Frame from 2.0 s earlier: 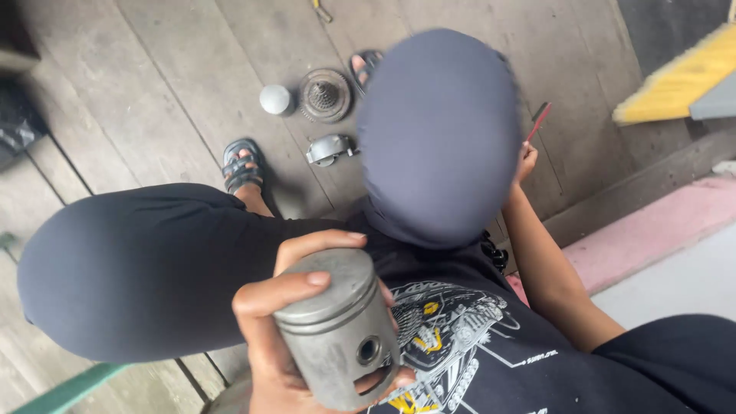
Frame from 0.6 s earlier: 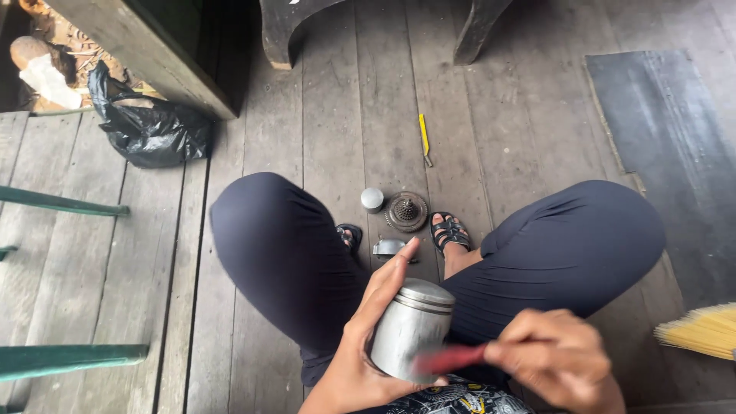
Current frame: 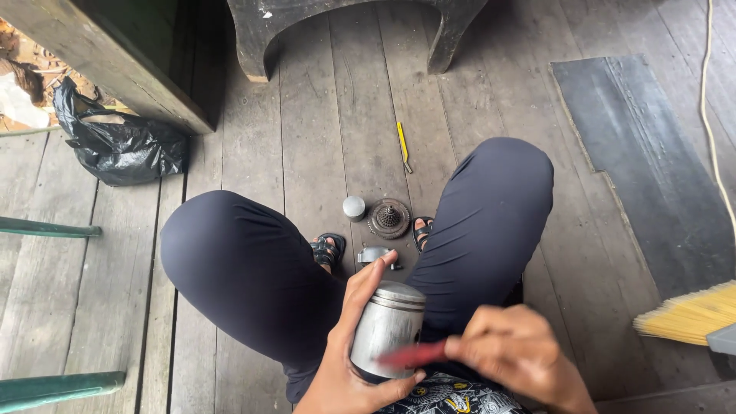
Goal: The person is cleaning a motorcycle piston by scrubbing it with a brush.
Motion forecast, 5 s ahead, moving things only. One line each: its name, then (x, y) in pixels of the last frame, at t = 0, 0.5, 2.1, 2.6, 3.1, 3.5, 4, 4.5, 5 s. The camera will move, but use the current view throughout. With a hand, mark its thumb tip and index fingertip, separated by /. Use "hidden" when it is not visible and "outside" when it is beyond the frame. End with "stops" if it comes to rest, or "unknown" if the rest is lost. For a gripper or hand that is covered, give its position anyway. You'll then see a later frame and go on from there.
silver metal piston: (388, 331) (434, 237) hidden hidden hidden (443, 29) outside (413, 0) (406, 35)
red-handled wire brush: (428, 353) (704, 248) outside outside (572, 26) (553, 7) (455, 21) (451, 24) (436, 37)
left hand: (419, 378)/(387, 263) (468, 300)/(439, 164) unknown
right hand: (466, 361)/(453, 355) (729, 265)/(692, 250) outside (524, 2)/outside (539, 26)/(554, 45) (550, 29)/(559, 14) (503, 24)/(481, 7) (492, 33)/(468, 7) (475, 46)/(448, 22)

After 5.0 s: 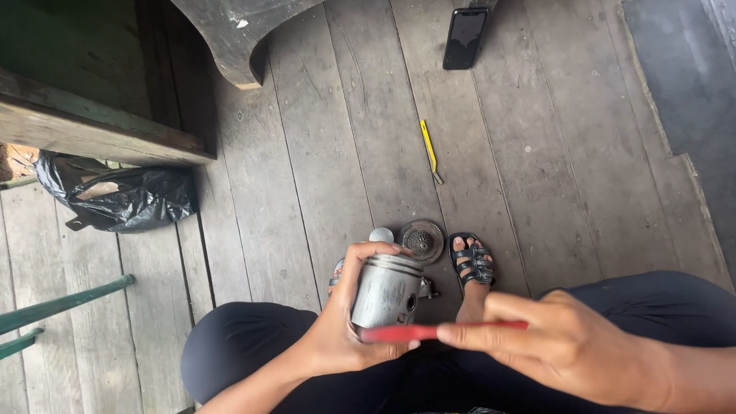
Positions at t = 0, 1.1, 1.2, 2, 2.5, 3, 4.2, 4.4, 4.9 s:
silver metal piston: (388, 296) (396, 282) (400, 286) (399, 292) (394, 282) (401, 288) stops
red-handled wire brush: (428, 332) (442, 316) (453, 254) (423, 336) (464, 259) (444, 290) (441, 287) (432, 325) (453, 264)
left hand: (412, 343)/(396, 251) (427, 336)/(406, 235) (431, 341)/(405, 237) (427, 358)/(415, 236) (428, 342)/(409, 228) (430, 344)/(418, 237) stops
right hand: (486, 341)/(445, 320) (509, 326)/(467, 305) (516, 292)/(481, 269) (497, 351)/(454, 324) (515, 308)/(483, 283) (507, 312)/(466, 290) (503, 315)/(463, 291) (499, 335)/(456, 314) (509, 304)/(471, 281)

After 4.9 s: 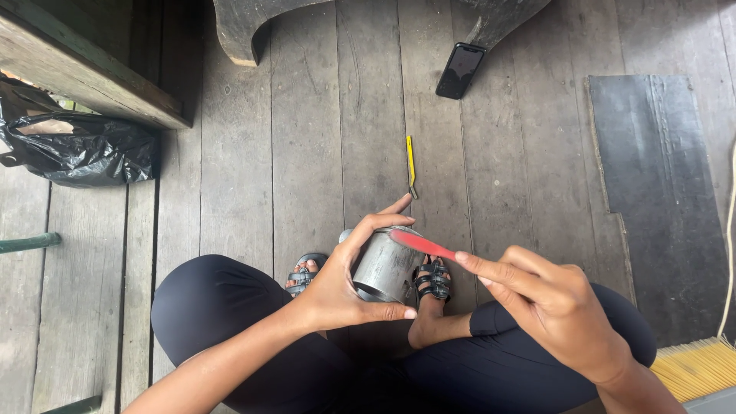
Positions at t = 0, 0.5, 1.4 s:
red-handled wire brush: (439, 251) (423, 280) (425, 274)
right hand: (483, 293)/(456, 266) (475, 306)/(448, 280) (478, 302)/(451, 274)

